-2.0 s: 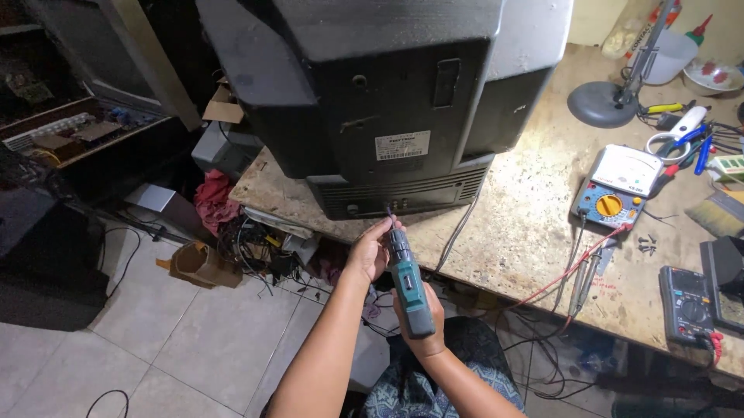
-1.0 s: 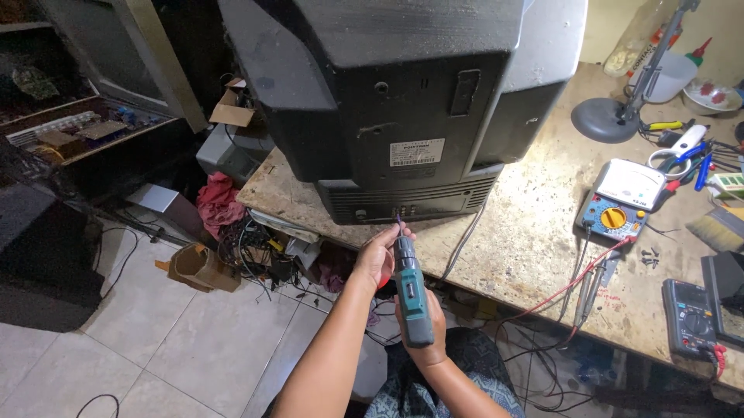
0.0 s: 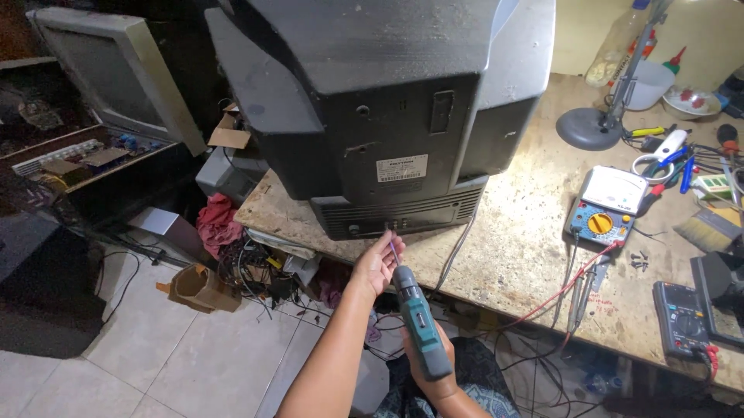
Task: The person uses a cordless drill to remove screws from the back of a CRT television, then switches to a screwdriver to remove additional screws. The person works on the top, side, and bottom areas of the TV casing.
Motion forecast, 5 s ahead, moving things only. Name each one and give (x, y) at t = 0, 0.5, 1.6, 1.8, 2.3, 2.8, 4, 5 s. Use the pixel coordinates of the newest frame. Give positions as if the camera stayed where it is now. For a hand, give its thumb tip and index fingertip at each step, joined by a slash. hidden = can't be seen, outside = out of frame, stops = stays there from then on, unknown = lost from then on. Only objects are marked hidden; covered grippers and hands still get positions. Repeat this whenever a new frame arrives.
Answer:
teal cordless drill: (420, 323) (424, 306) (409, 307) (411, 306) (416, 308) (431, 320) (425, 305) (453, 323)
left hand: (389, 232)/(394, 236) (406, 236)/(410, 237) (402, 234)/(407, 237) (401, 234)/(408, 239) (397, 232)/(408, 237) (396, 236)/(397, 232) (412, 237)/(413, 236) (422, 238)/(426, 237)
right hand: (404, 333)/(412, 318) (410, 318)/(417, 303) (397, 314)/(406, 301) (398, 314)/(408, 301) (403, 318)/(412, 302) (416, 332)/(424, 316) (412, 312)/(420, 297) (438, 339)/(451, 321)

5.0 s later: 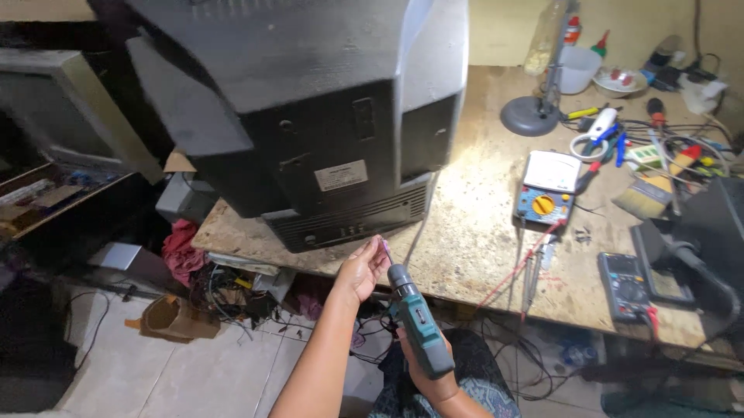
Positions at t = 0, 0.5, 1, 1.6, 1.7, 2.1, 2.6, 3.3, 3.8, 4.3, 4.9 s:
teal cordless drill: (418, 319) (523, 351) outside (610, 140) (589, 136) (555, 144) (579, 153) stops
long screwdriver with red and black handle: (661, 135) (661, 135) (661, 135) (661, 135) (661, 135) (661, 135) (661, 135) (657, 139) (676, 108) outside (589, 183)
left hand: (377, 240)/(381, 239) (457, 246)/(457, 244) (566, 250)/(569, 249) (486, 262)/(475, 241) (486, 263)/(475, 243) (482, 266)/(469, 247) (480, 265)/(469, 251) (483, 267)/(474, 252) (480, 267)/(475, 263) (483, 268)/(477, 265) (543, 280)/(526, 220)
right hand: (402, 337)/(414, 317) (497, 362)/(493, 377) (719, 386)/(699, 415) (626, 157)/(629, 131) (601, 155)/(610, 129) (557, 161)/(573, 143) (655, 173)/(678, 177) (664, 157)/(656, 162) (674, 115)/(668, 125) (739, 51)/(736, 50) (596, 190)/(590, 182)

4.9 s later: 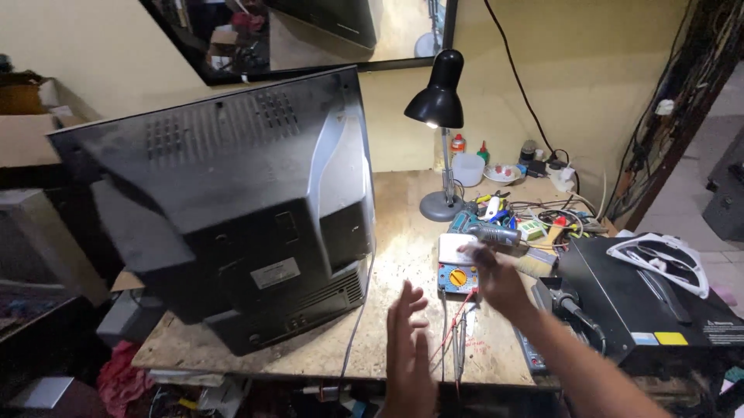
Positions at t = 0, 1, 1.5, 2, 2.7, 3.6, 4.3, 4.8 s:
long screwdriver with red and black handle: (474, 252) (409, 177) (394, 154) (396, 105) (411, 305) (395, 291) (400, 278) (398, 279)
left hand: (420, 331)/(409, 286) (388, 217)/(357, 191) (320, 225)/(290, 199) (314, 224)/(286, 198) (340, 242)/(305, 212) (384, 288)/(385, 281) (393, 276)/(391, 272) (392, 272)/(391, 269)
right hand: (470, 257)/(466, 251) (415, 219)/(422, 203) (400, 189)/(405, 171) (409, 116)/(418, 124) (421, 323)/(418, 314) (415, 311)/(407, 305) (415, 297)/(416, 283) (408, 301)/(412, 287)

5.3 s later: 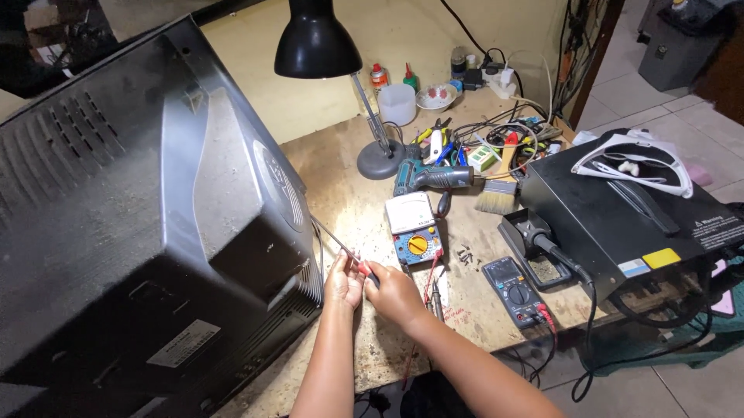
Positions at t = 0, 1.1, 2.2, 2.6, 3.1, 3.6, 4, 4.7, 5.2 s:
long screwdriver with red and black handle: (353, 257) (351, 257) outside outside outside outside outside outside outside
left hand: (346, 251)/(347, 250) (344, 255)/(340, 253) outside outside outside/(160, 417) (161, 391)/(166, 382) (143, 390)/(149, 381) (142, 392)/(149, 381) (141, 396)/(147, 383)
right hand: (365, 282)/(365, 264) (369, 285)/(366, 266) outside outside outside outside outside outside outside

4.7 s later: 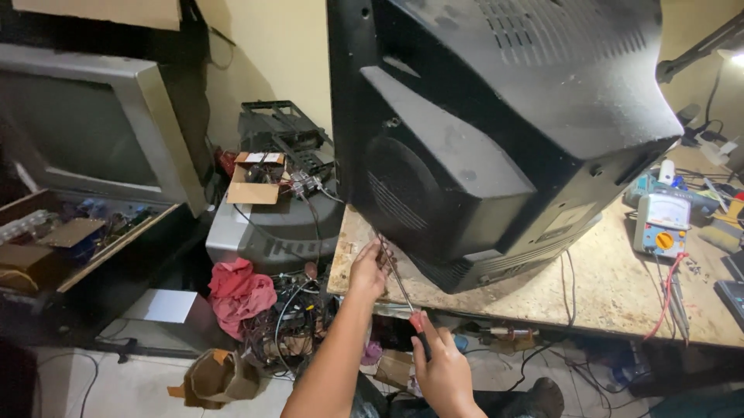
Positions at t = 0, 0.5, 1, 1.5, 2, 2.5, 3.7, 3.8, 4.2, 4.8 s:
left hand: (377, 244)/(379, 238) (376, 247)/(378, 239) (375, 245)/(378, 240) (375, 245)/(377, 241) (374, 244)/(375, 240) (374, 243)/(376, 241) (389, 256)/(390, 256) (394, 257)/(391, 257) (390, 264)/(388, 261) (391, 264)/(390, 265)
right hand: (414, 343)/(422, 310) (412, 345)/(420, 313) (410, 345)/(417, 315) (409, 346)/(417, 314) (410, 338)/(417, 314) (413, 326)/(404, 315) (410, 319)/(401, 303) (405, 325)/(405, 307) (405, 295)/(399, 300) (396, 297)/(394, 302)

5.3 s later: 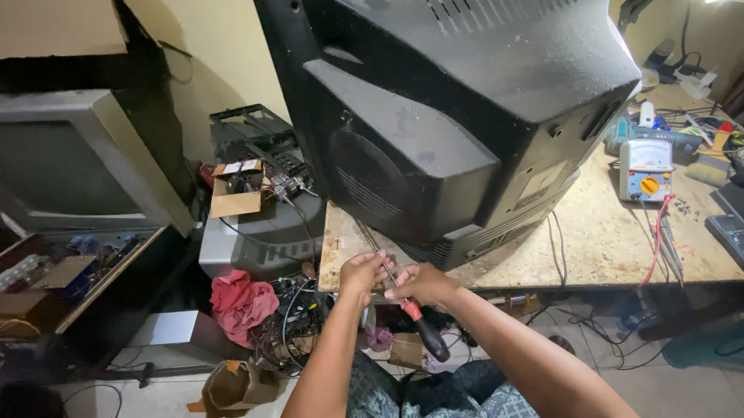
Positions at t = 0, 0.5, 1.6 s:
long screwdriver with red and black handle: (399, 290) (405, 292) (472, 355)
left hand: (384, 250)/(381, 254) (389, 252)/(382, 255) (392, 255)/(397, 257)
right hand: (391, 295)/(397, 287) (398, 295)/(401, 285) (482, 383)/(493, 380)

